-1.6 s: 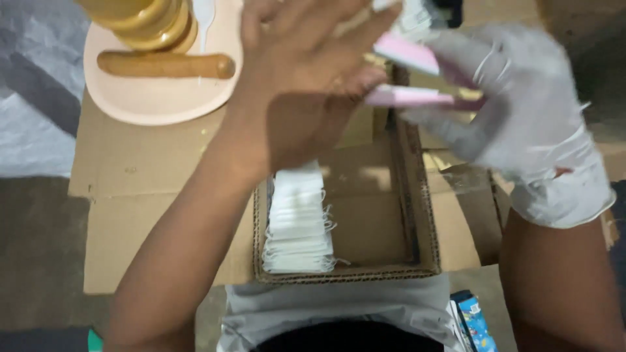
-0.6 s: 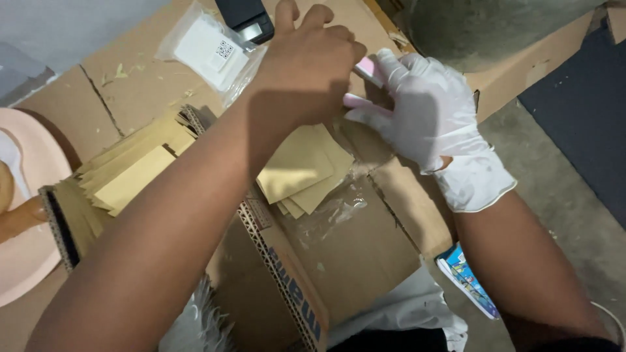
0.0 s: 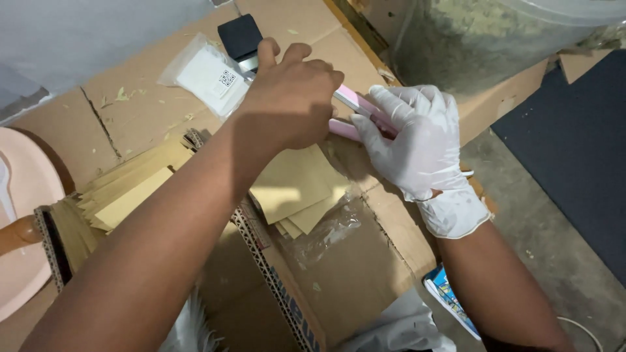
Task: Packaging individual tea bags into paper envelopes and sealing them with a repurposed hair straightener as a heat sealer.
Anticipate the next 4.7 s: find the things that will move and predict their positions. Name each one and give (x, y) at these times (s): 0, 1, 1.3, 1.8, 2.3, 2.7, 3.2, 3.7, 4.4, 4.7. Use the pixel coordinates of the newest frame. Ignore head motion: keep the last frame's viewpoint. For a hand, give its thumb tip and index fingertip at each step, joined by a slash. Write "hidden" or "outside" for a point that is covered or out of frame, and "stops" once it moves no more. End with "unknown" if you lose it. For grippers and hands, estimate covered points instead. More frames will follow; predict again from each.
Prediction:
pink hair straightener: (381, 127) (369, 155) stops
tan paper envelope: (135, 198) (135, 198) (164, 239) (153, 236) (157, 235) (172, 227) (180, 221) (168, 238) (183, 268) (146, 253)
left hand: (302, 107)/(317, 108) (111, 264)/(101, 208) (114, 257)/(96, 207) (122, 254)/(99, 201) (128, 237)/(140, 219) (144, 230)/(157, 205) (162, 231)/(156, 222) (142, 243)/(134, 224) (181, 251)/(190, 238) (122, 347)/(146, 337)
right hand: (360, 118)/(374, 93) (194, 223)/(149, 184) (189, 219)/(123, 180) (170, 214)/(156, 201) (180, 220)/(157, 175) (197, 215)/(174, 196) (216, 205)/(215, 193) (202, 213)/(195, 195) (210, 243)/(193, 234) (205, 293)/(197, 282)

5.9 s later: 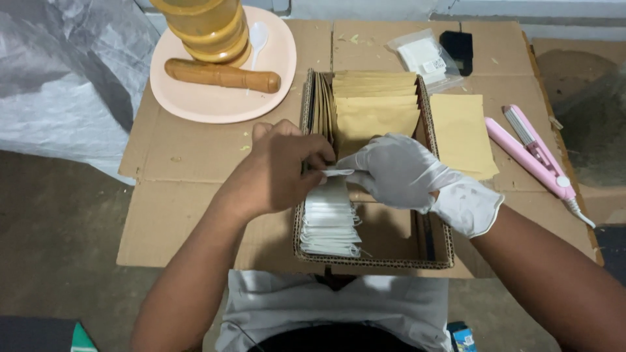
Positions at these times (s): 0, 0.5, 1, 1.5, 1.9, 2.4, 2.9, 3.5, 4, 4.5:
pink hair straightener: (532, 154) (532, 154) (532, 154) (532, 154) (532, 154) (555, 144) (537, 164) (539, 148) (436, 106) (419, 94)
white tea bag: (333, 174) (339, 167) (383, 143) (377, 138) stops
left hand: (318, 180)/(331, 166) (327, 163)/(335, 151) (374, 139)/(379, 129) (361, 132)/(366, 121) (433, 173)/(430, 82) (518, 151)/(518, 132) (505, 168)/(539, 136) (488, 148)/(504, 121) (364, 129)/(376, 58) (362, 134)/(353, 116)
right hand: (346, 175)/(344, 172) (364, 182)/(351, 155) (392, 144)/(391, 138) (396, 133)/(396, 117) (409, 140)/(437, 74) (524, 139)/(548, 117) (513, 168)/(532, 150) (497, 151)/(521, 109) (420, 126)/(419, 91) (402, 107)/(408, 72)

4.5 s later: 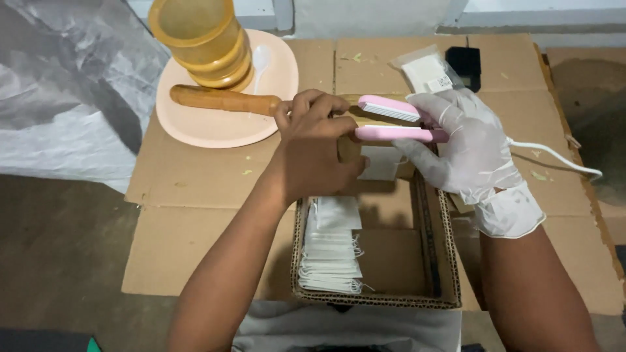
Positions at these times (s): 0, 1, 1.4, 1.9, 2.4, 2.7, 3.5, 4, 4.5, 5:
pink hair straightener: (421, 125) (429, 145) (430, 142) (425, 142) (422, 144) stops
tan paper envelope: (377, 149) (381, 158) (382, 159) (379, 161) (380, 162) (379, 163) (378, 164) (377, 170) stops
left hand: (362, 164)/(353, 146) (359, 141)/(358, 152) (362, 159)/(356, 152) (363, 150)/(361, 152) (364, 150)/(361, 150) (365, 151)/(358, 154) (369, 150)/(359, 149) (380, 162)/(373, 138) (373, 150)/(371, 148) (372, 151)/(367, 145)
right hand: (403, 139)/(409, 103) (405, 156)/(416, 129) (407, 150)/(418, 123) (405, 153)/(413, 122) (404, 154)/(410, 126) (405, 155)/(409, 127) (399, 161)/(408, 128) (400, 156)/(407, 127) (391, 160)/(426, 85) (393, 149)/(398, 100)

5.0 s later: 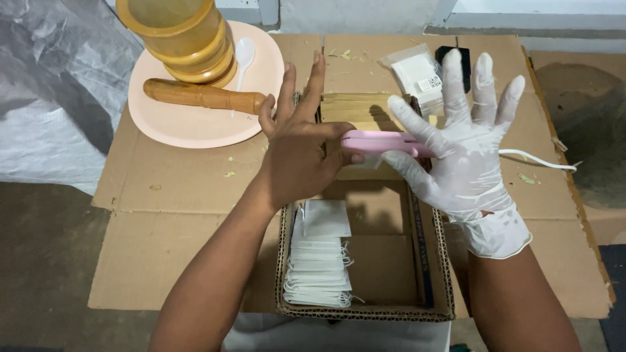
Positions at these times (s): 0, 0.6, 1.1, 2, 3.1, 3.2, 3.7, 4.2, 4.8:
right hand: (385, 150)/(390, 99) (381, 147)/(387, 105) (381, 155)/(380, 114) stops

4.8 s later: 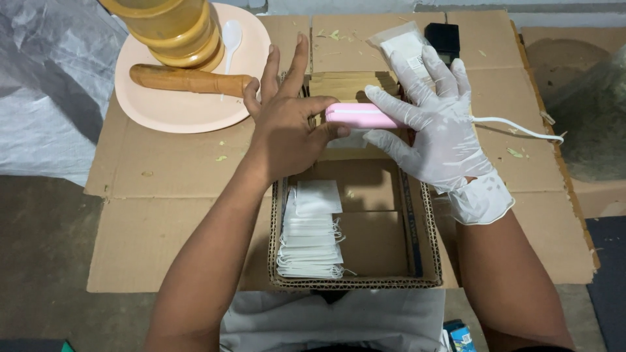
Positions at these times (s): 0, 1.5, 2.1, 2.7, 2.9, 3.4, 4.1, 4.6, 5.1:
pink hair straightener: (393, 116) (392, 116) (392, 115) (392, 115) (391, 115) (391, 115) (391, 113) (395, 115) (493, 91)
left hand: (346, 131)/(345, 114) (346, 128)/(345, 120) (350, 126)/(345, 116) (350, 124)/(343, 124) (348, 126)/(345, 116) (351, 126)/(344, 115) (348, 134)/(336, 103) (357, 143)/(345, 84) (430, 109)/(437, 39)
right hand: (369, 134)/(368, 90) (369, 131)/(372, 87) (368, 130)/(371, 91) (368, 132)/(375, 85) (368, 130)/(374, 84) (368, 132)/(378, 77) (373, 131)/(375, 90) (380, 129)/(381, 91) (450, 116)/(473, 61)

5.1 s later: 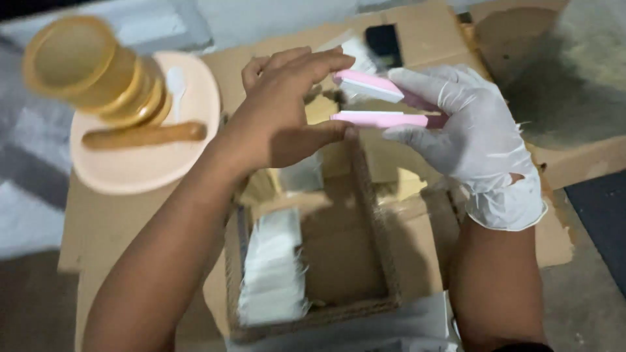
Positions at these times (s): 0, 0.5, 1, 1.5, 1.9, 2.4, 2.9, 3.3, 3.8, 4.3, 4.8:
pink hair straightener: (411, 108) (484, 106) (475, 119) (477, 122) (482, 128) (492, 131) (488, 134) stops
tan paper envelope: (389, 161) (389, 161) (389, 161) (389, 161) (389, 161) (389, 161) (389, 161) (387, 151) (395, 151) (413, 132) (407, 131)
left hand: (359, 133)/(352, 63) (434, 99)/(450, 71) (434, 112)/(444, 96) (440, 111)/(449, 97) (441, 117)/(462, 98) (447, 125)/(465, 89) (441, 129)/(470, 90) (418, 122)/(424, 113) (391, 139)/(410, 126) (409, 132)/(424, 118) (398, 137)/(413, 119)
right hand: (386, 132)/(394, 75) (457, 127)/(480, 95) (451, 128)/(472, 104) (445, 135)/(466, 109) (447, 134)/(470, 110) (451, 148)/(485, 111) (440, 162)/(473, 116) (437, 152)/(461, 120) (411, 175)/(412, 152) (417, 156)/(422, 128) (414, 165)/(425, 119)

